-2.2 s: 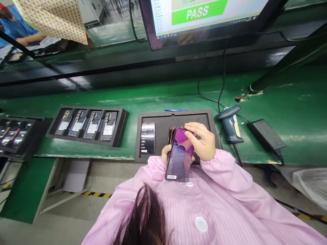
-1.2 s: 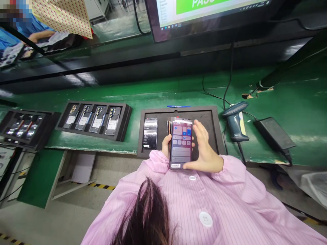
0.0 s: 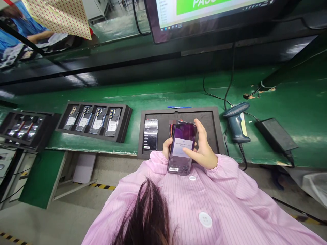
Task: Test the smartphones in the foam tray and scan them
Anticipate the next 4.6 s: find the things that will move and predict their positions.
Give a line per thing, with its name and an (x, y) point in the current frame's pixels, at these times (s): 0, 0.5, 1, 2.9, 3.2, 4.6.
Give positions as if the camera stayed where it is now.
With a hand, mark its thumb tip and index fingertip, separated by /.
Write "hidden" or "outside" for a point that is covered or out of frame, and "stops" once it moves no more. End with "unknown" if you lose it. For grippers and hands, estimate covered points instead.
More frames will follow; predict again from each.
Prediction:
smartphone with protective film: (181, 148) (184, 148) (181, 146) (193, 140) (198, 135) (207, 133)
right hand: (185, 147)/(196, 121) (187, 127)/(187, 129) (198, 123)/(195, 123) (204, 136)/(197, 132) (206, 130)/(202, 129) (184, 136)/(183, 137)

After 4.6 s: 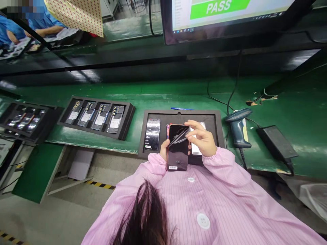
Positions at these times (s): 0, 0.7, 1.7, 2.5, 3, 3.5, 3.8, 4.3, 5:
orange-edged smartphone with protective film: (178, 148) (177, 144) (176, 140) (188, 138) (189, 134) stops
dark smartphone with protective film: hidden hidden hidden (177, 139) (166, 141) (179, 149) (182, 149) (182, 148) (178, 140)
left hand: (169, 137)/(185, 139) (165, 134)/(183, 132) (164, 131)/(183, 130) (181, 130)/(186, 134) (165, 131)/(172, 132) (164, 132)/(188, 138) (169, 133)/(195, 144) (172, 131)/(193, 139) (164, 127)/(186, 128)
right hand: (187, 136)/(186, 138) (204, 131)/(204, 132) (191, 157)/(179, 151) (198, 138)/(215, 125) (188, 137)/(206, 121) (186, 124)/(180, 123) (185, 125)/(181, 124) (199, 131)/(198, 134) (187, 149)/(188, 127)

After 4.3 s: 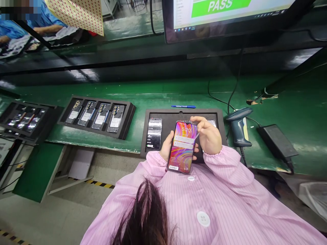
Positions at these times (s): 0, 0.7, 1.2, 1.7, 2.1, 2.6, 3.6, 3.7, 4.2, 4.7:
dark smartphone with protective film: (182, 147) (178, 140) (172, 139) (171, 134) stops
left hand: (173, 131)/(194, 139) (165, 127)/(186, 128) (160, 128)/(177, 131) (164, 122)/(167, 125) (170, 126)/(162, 123) (173, 131)/(166, 125) (148, 139)/(140, 135) (144, 139)/(140, 135) (162, 150)/(165, 146) (158, 147)/(157, 139)
right hand: (199, 130)/(199, 133) (188, 148)/(188, 126) (208, 132)/(208, 132) (218, 155)/(216, 148) (213, 156)/(213, 150) (213, 155)/(212, 148) (225, 153)/(230, 145) (224, 151)/(230, 143) (211, 152)/(214, 143) (205, 153)/(203, 146)

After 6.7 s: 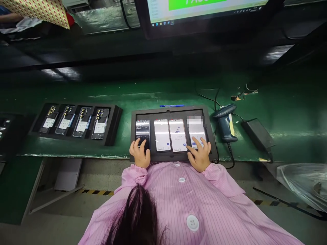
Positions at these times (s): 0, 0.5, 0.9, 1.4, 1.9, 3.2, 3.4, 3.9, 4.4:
left hand: (147, 149)/(145, 141) (161, 156)/(164, 149) (164, 153)/(167, 146) (160, 151)/(161, 144) (162, 152)/(164, 144) (138, 146)/(131, 140) stops
right hand: (189, 152)/(186, 148) (189, 150)/(186, 147) (198, 151)/(194, 148) (202, 147)/(199, 144) (201, 147)/(198, 144) (184, 149)/(181, 147) (178, 152)/(174, 148) (177, 149)/(175, 145) (177, 150)/(175, 149)

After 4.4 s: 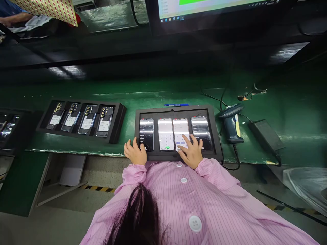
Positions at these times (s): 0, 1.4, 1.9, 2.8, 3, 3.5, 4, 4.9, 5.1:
left hand: (141, 144)/(135, 139) (140, 145)/(136, 140) (140, 145)/(136, 140) (140, 146)/(135, 140) (140, 146)/(134, 141) (146, 147)/(142, 139) (160, 148)/(160, 140) (158, 147)/(157, 140) (157, 147)/(155, 139)
right hand: (181, 150)/(179, 148) (168, 147)/(168, 147) (164, 149)/(162, 145) (165, 151)/(163, 148) (168, 152)/(165, 149) (199, 152)/(198, 154) (202, 153)/(200, 154) (195, 150)/(196, 151) (207, 149)/(206, 151)

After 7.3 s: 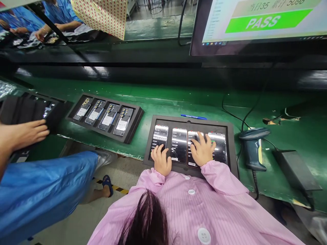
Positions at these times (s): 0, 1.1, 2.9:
left hand: (168, 157)/(167, 149) (168, 157)/(168, 150) (149, 151)/(148, 152)

